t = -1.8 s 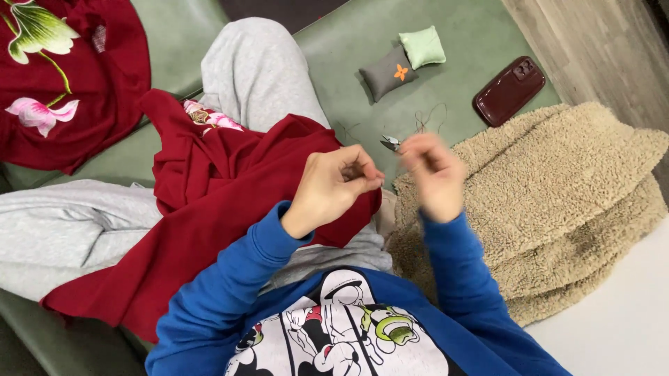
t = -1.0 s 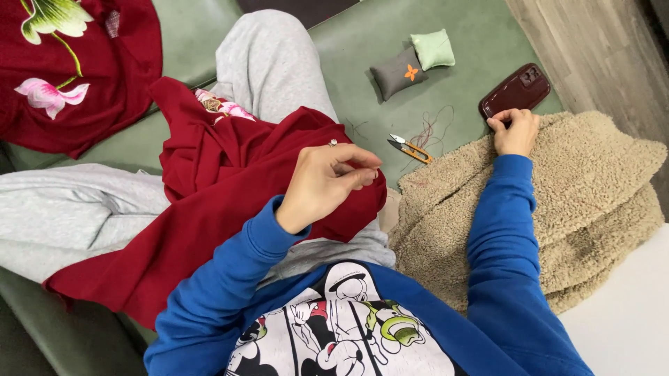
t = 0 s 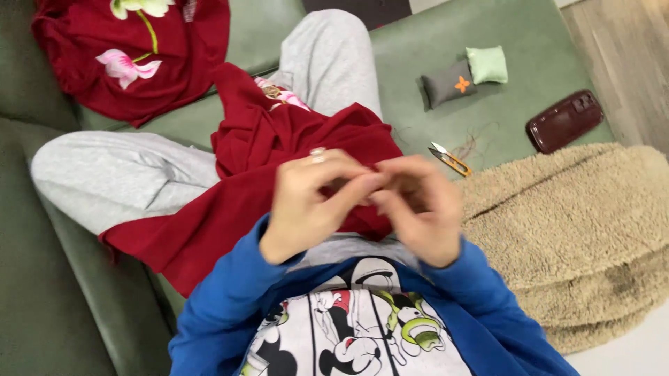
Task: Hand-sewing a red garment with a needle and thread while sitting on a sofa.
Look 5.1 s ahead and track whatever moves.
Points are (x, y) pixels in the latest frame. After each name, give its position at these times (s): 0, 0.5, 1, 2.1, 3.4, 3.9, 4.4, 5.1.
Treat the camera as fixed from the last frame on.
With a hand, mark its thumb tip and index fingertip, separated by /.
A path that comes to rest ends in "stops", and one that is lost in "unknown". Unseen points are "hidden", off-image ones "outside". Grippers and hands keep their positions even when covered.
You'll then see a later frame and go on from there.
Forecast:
sewing needle: (383, 178) hidden hidden (448, 185) (480, 166) (478, 164) (493, 165) (464, 182)
thin red thread: (380, 188) (507, 145) (475, 186) (469, 182) (511, 168) (518, 164) (488, 195) (460, 188)
left hand: (381, 177)/(382, 182) (412, 133)/(403, 143) (465, 123)/(450, 121) (444, 184)/(438, 189) (470, 172)/(476, 165) (469, 168)/(477, 163) (485, 168)/(478, 179) (461, 177)/(454, 183)
right hand: (376, 185)/(387, 169) (501, 148)/(509, 147) (474, 191)/(484, 190) (478, 176)/(480, 176) (515, 166)/(524, 166) (521, 160)/(525, 164) (491, 186)/(493, 196) (457, 181)/(464, 174)

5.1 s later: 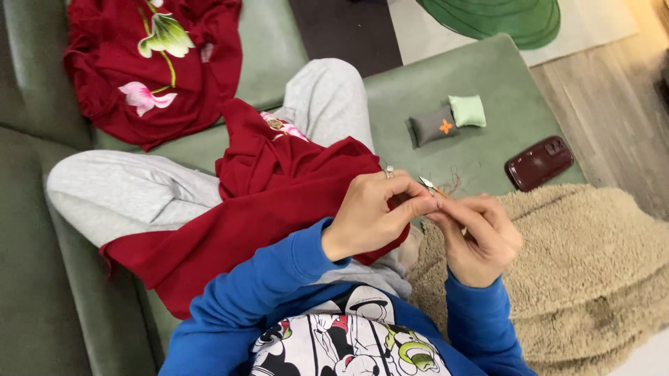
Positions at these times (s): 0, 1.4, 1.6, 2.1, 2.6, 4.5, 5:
sewing needle: (438, 204) (363, 214) (364, 214) (362, 215) (363, 211) hidden hidden
thin red thread: (435, 209) (366, 218) (365, 218) (363, 218) (362, 212) (425, 82) (439, 50)
left hand: (435, 199)/(430, 204) (365, 224)/(359, 210) stops
right hand: (433, 203)/(438, 196) (370, 214)/(377, 216) (369, 214)/(377, 216) (364, 210)/(373, 213) (359, 213)/(368, 216) (528, 102)/(541, 117) (540, 56)/(559, 65)

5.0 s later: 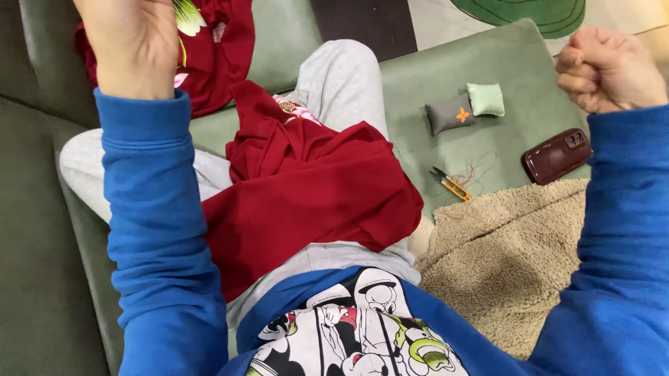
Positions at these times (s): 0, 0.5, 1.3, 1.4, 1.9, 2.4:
thin red thread: (460, 37) (424, 2) outside outside outside (523, 54)
right hand: (568, 44)/(588, 53) (478, 9)/outside outside outside outside (527, 58)/(525, 49)

